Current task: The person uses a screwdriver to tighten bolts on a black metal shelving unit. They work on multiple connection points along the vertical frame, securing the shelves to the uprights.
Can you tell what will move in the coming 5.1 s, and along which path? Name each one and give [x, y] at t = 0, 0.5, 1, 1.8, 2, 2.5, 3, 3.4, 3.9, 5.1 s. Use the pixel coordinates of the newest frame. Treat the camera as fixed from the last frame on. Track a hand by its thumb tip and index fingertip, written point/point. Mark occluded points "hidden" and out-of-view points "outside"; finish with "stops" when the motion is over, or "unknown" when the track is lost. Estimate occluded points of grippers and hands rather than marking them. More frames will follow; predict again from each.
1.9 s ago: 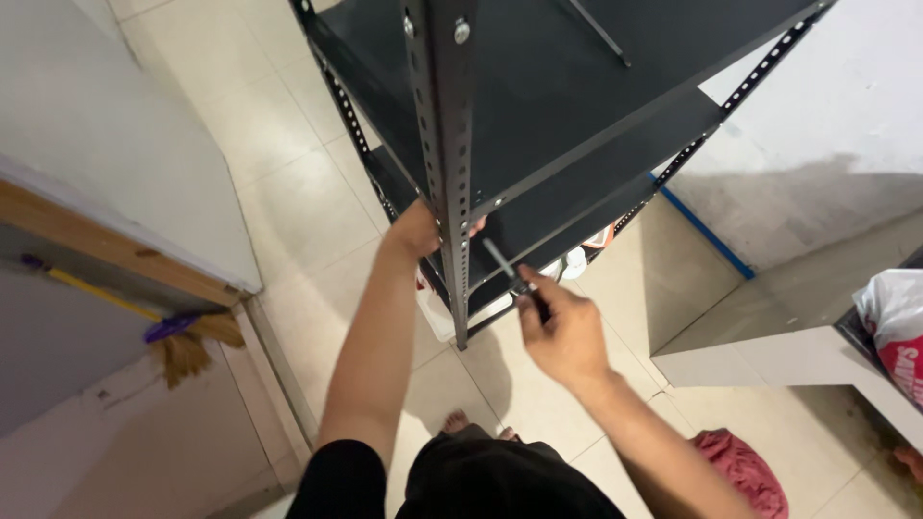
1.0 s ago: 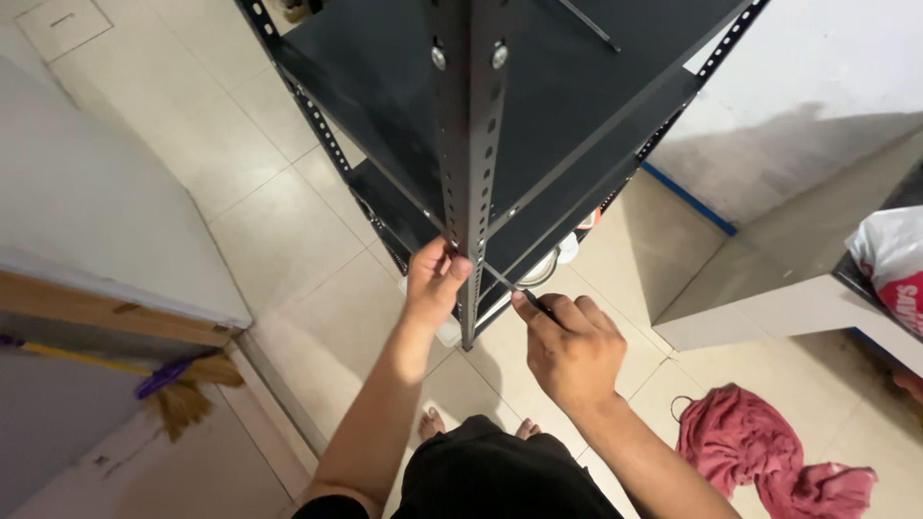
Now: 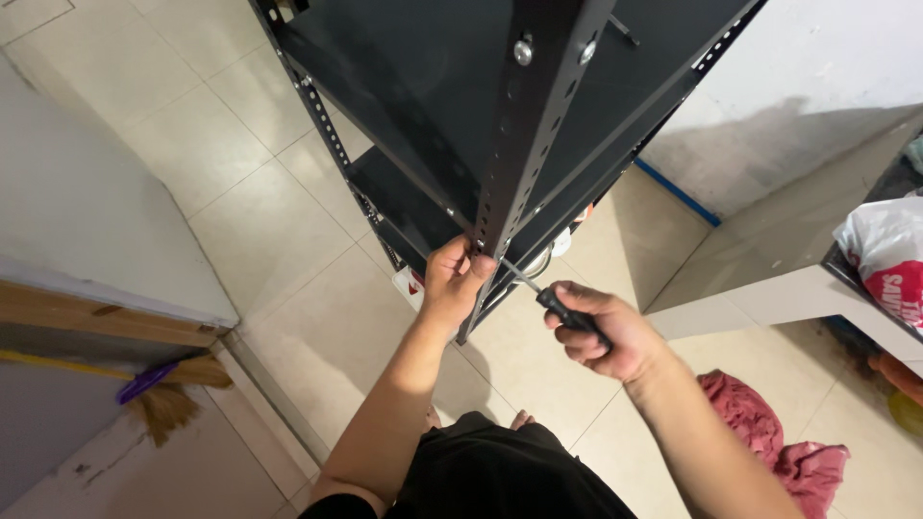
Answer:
black-handled screwdriver: [549, 300] [549, 304] [546, 303] [535, 301] [542, 302] [540, 301] [579, 381] [563, 444] [599, 493] [603, 488]
left hand: [490, 261]/[496, 248] [491, 265]/[499, 245] [489, 268]/[497, 241] [489, 267]/[497, 248] [490, 268]/[499, 247] [486, 265]/[495, 246] [458, 212]/[460, 213] [450, 282]/[457, 267] [470, 403]/[473, 394] [464, 304]/[468, 295]
right hand: [547, 302]/[551, 295] [551, 306]/[550, 295] [551, 306]/[547, 294] [544, 303]/[548, 295] [553, 301]/[545, 303] [542, 307]/[539, 298] [582, 386]/[576, 377] [562, 452]/[560, 440] [593, 507]/[588, 492] [595, 502]/[592, 489]

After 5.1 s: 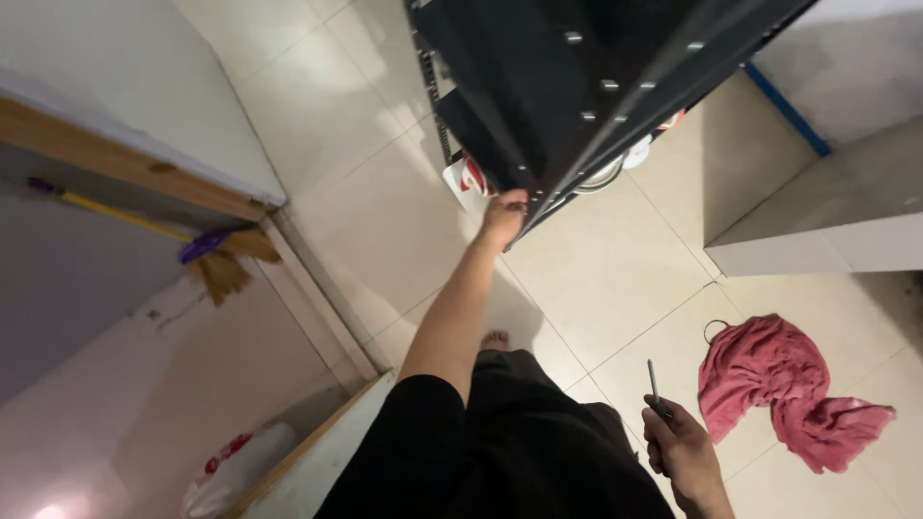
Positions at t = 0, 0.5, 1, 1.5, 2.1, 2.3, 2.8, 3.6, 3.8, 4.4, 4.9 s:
black-handled screwdriver: [658, 404] [632, 377] [636, 390] [638, 386] [793, 370] [913, 371] outside [615, 250] [588, 231] stops
left hand: [529, 200]/[533, 191] [534, 183]/[541, 180] [528, 166]/[531, 176] [521, 172]/[525, 183] [636, 289]/[629, 271] [768, 322]/[761, 303] [836, 329]/[828, 319] [506, 200]/[520, 191] [487, 166]/[516, 170] [530, 168]/[542, 166] [534, 165]/[544, 163]
right hand: [647, 416]/[644, 403] [621, 390]/[619, 378] [627, 402]/[625, 393] [632, 398]/[628, 388] [793, 390]/[782, 362] [921, 384]/[897, 354] outside [624, 256]/[609, 249] [595, 237]/[582, 232] [585, 236]/[574, 229] [589, 232]/[576, 228]

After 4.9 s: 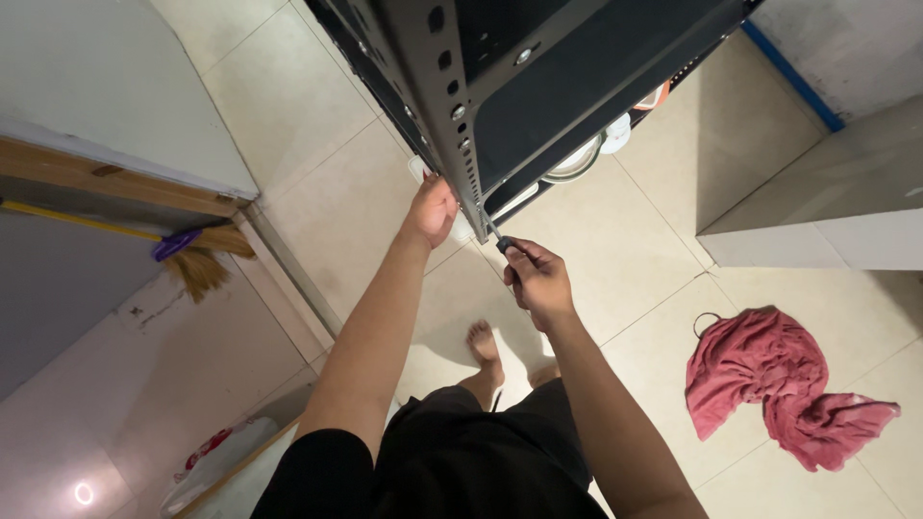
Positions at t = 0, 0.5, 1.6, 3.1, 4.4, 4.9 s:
black-handled screwdriver: [505, 245] [507, 243] [510, 242] [508, 239] [525, 301] [551, 320]
left hand: [457, 171]/[469, 168] [455, 173]/[467, 166] [457, 171]/[465, 164] [428, 172]/[435, 189] [418, 66]/[439, 62] unknown
right hand: [512, 249]/[501, 243] [514, 247]/[510, 239] [506, 248]/[515, 240] [511, 245]/[508, 241] [529, 306]/[528, 301] [553, 325]/[552, 320]

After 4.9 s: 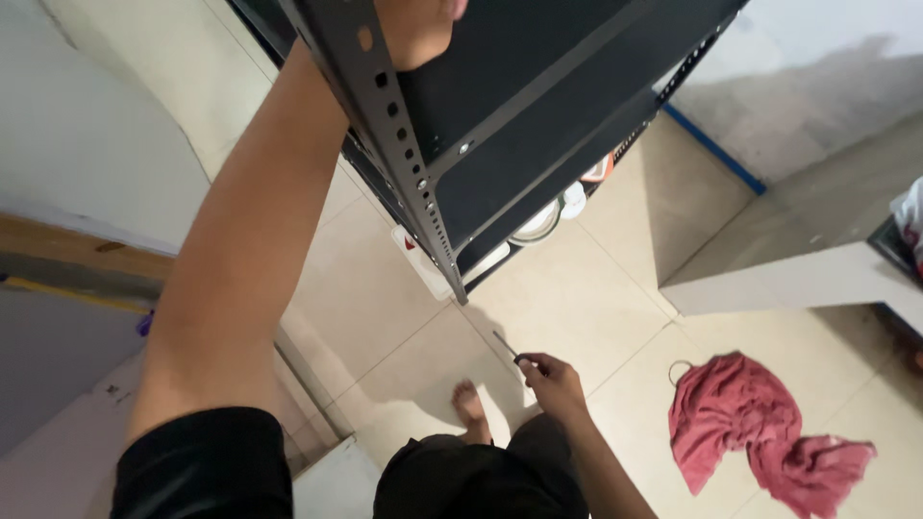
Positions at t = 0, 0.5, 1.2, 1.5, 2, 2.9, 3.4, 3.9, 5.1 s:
black-handled screwdriver: [521, 359] [544, 346] [478, 292] stops
right hand: [522, 363]/[521, 359] [550, 353]/[541, 346] [483, 297]/[478, 294] [480, 299]/[474, 296] [483, 299]/[474, 299] [481, 293]/[480, 284] [472, 301]/[479, 288] stops

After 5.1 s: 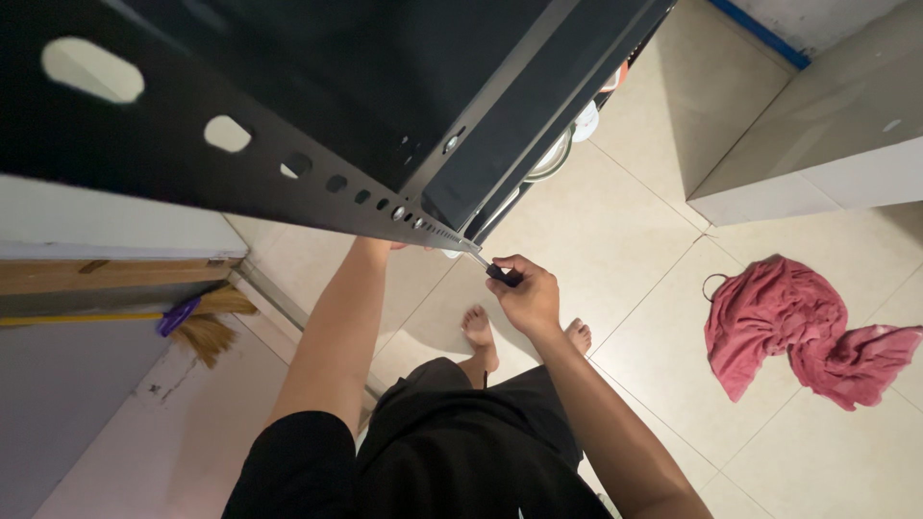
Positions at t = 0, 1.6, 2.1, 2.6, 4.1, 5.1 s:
black-handled screwdriver: [495, 271] [537, 328] [543, 295] [533, 275] [513, 245] [519, 237]
left hand: [421, 192]/[421, 203] outside/[103, 35] unknown
right hand: [489, 281]/[495, 263] [533, 340]/[536, 318] [540, 308]/[542, 288] [535, 289]/[533, 270] [520, 252]/[514, 242] [524, 248]/[512, 231]

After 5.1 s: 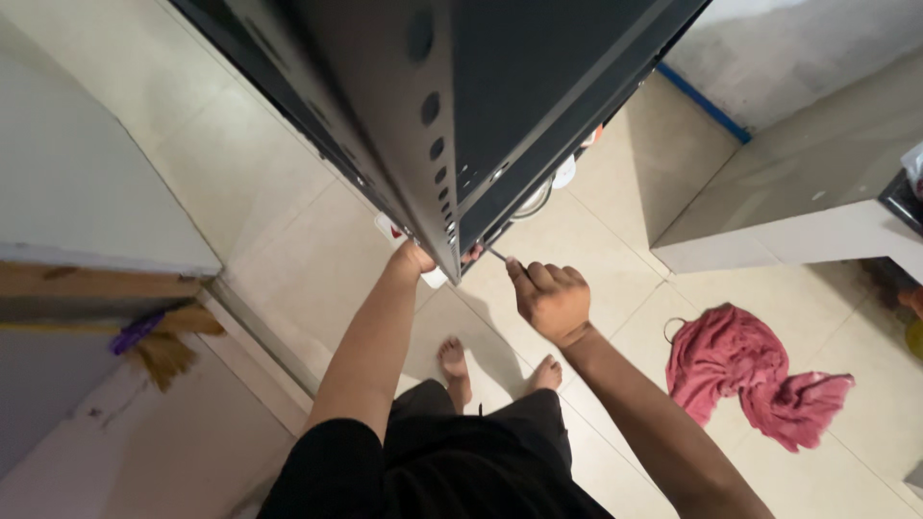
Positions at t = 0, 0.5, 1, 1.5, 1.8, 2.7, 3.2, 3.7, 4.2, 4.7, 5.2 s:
black-handled screwdriver: [515, 267] [513, 269] [510, 273] [509, 273] [508, 272] [512, 273] [546, 294] [656, 218] [679, 199] [637, 222] [535, 313]
left hand: [468, 235]/[476, 235] [459, 242]/[461, 234] [437, 211]/[458, 219] [451, 219]/[466, 229] [454, 222]/[467, 233] [475, 277]/[484, 261] [489, 262]/[493, 251] [578, 62]/[591, 55] [498, 18]/outside [607, 69]/outside [431, 276]/[433, 265]
right hand: [519, 278]/[510, 262] [516, 280]/[513, 259] [510, 282]/[509, 263] [508, 284]/[508, 266] [508, 283]/[508, 265] [513, 283]/[513, 266] [547, 305]/[547, 286] [658, 244]/[651, 205] [690, 223]/[668, 174] [643, 246]/[631, 207] [546, 333]/[534, 305]

